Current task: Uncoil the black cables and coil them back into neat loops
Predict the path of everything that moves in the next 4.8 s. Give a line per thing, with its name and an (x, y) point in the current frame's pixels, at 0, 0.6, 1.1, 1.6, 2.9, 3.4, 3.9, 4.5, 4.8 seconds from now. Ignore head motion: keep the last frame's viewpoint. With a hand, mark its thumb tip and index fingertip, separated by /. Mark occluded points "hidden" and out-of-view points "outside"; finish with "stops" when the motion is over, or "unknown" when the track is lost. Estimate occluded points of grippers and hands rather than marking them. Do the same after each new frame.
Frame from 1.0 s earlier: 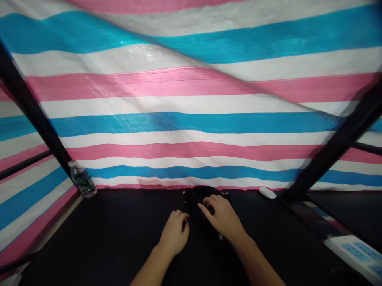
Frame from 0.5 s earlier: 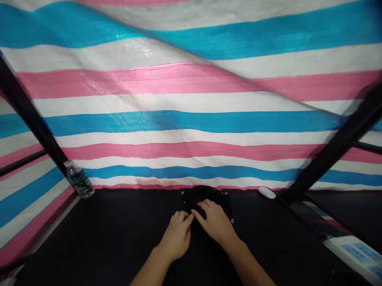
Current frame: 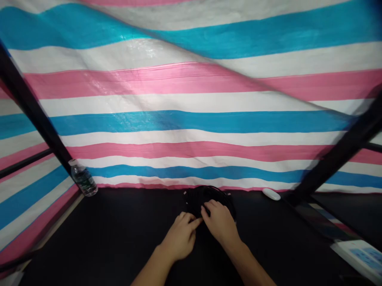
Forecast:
black cable: (212, 203) (216, 200) (253, 190) (316, 186) (261, 177) (271, 182) (281, 187) (220, 208) (224, 202)
left hand: (192, 233)/(205, 222) (192, 233)/(203, 223) (194, 233)/(202, 226) (201, 233)/(196, 222) (206, 237)/(207, 214) (207, 229)/(207, 213) (205, 222)/(204, 213) stops
right hand: (204, 206)/(202, 208) (212, 198)/(210, 202) (260, 189)/(256, 195) (345, 187)/(336, 198) (272, 159)/(271, 168) unknown

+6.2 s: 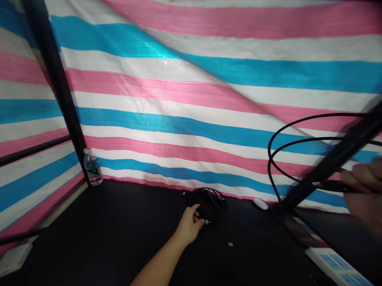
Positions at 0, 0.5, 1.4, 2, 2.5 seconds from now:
black cable: (293, 156) (298, 143) (263, 145) (226, 226) hidden
left hand: (204, 220)/(201, 205) (211, 231)/(213, 217) (202, 228)/(204, 228) unknown

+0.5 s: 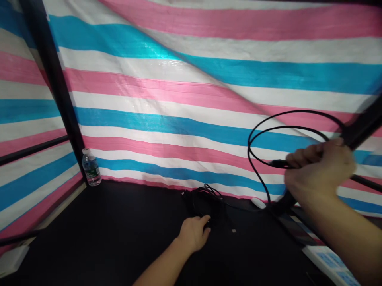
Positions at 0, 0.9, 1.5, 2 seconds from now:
black cable: (294, 143) (260, 144) (224, 225) hidden
left hand: (210, 230)/(211, 216) (201, 227)/(203, 227) unknown
right hand: (309, 136)/(317, 155) (297, 134)/(302, 157) (246, 209)/(250, 231) (235, 248)/(238, 221)

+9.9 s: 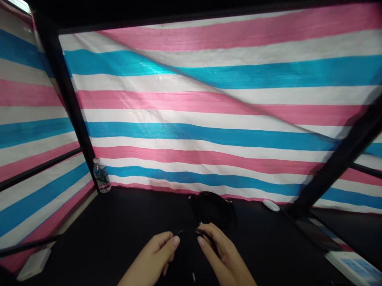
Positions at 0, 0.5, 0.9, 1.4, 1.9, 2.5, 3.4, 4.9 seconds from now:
black cable: (188, 250) (184, 239) (178, 250) (175, 240) (182, 250) (181, 243) (184, 254) (185, 242)
left hand: (180, 236)/(173, 257) (169, 224)/(168, 241) (173, 225)/(163, 248) (145, 224)/(147, 249) (165, 227)/(167, 245) (157, 225)/(158, 249) (176, 252)/(176, 248) (175, 230)/(171, 240)
right hand: (197, 239)/(196, 235) (203, 234)/(193, 243) (191, 244)/(185, 255) (198, 242)/(206, 233) (197, 237)/(191, 249) (194, 236)/(191, 247) (189, 241)/(187, 239) (194, 225)/(190, 234)

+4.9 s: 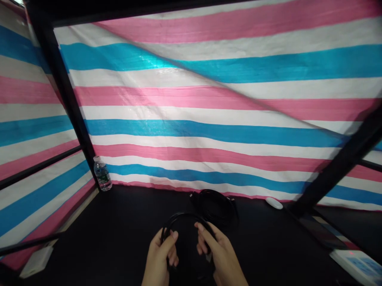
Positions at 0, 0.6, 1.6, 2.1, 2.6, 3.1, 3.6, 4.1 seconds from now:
black cable: (187, 241) (186, 237) (163, 214) (162, 204) (159, 203) (152, 203) stops
left hand: (176, 229)/(172, 238) (180, 235)/(178, 244) (152, 209)/(153, 200) (155, 208)/(157, 199) (160, 215)/(166, 211) (158, 215)/(160, 210) (162, 217)/(165, 216) (163, 218)/(166, 219)
right hand: (195, 224)/(192, 232) (203, 227)/(197, 237) unknown

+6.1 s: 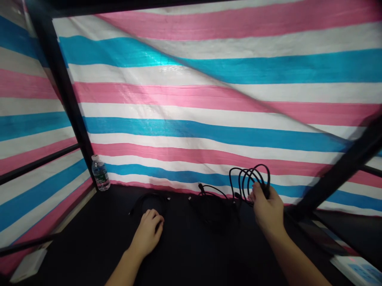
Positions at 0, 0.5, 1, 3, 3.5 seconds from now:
black cable: (249, 184) (250, 182) (261, 174) hidden hidden
black cable: (213, 211) (213, 211) (213, 211) (218, 208) (222, 209)
left hand: (162, 222)/(165, 225) (164, 222)/(168, 224) (198, 217)/(203, 200) (233, 228)/(227, 216) (210, 193)/(205, 190)
right hand: (255, 183)/(253, 191) (257, 179)/(261, 185) (264, 167)/(267, 174) unknown

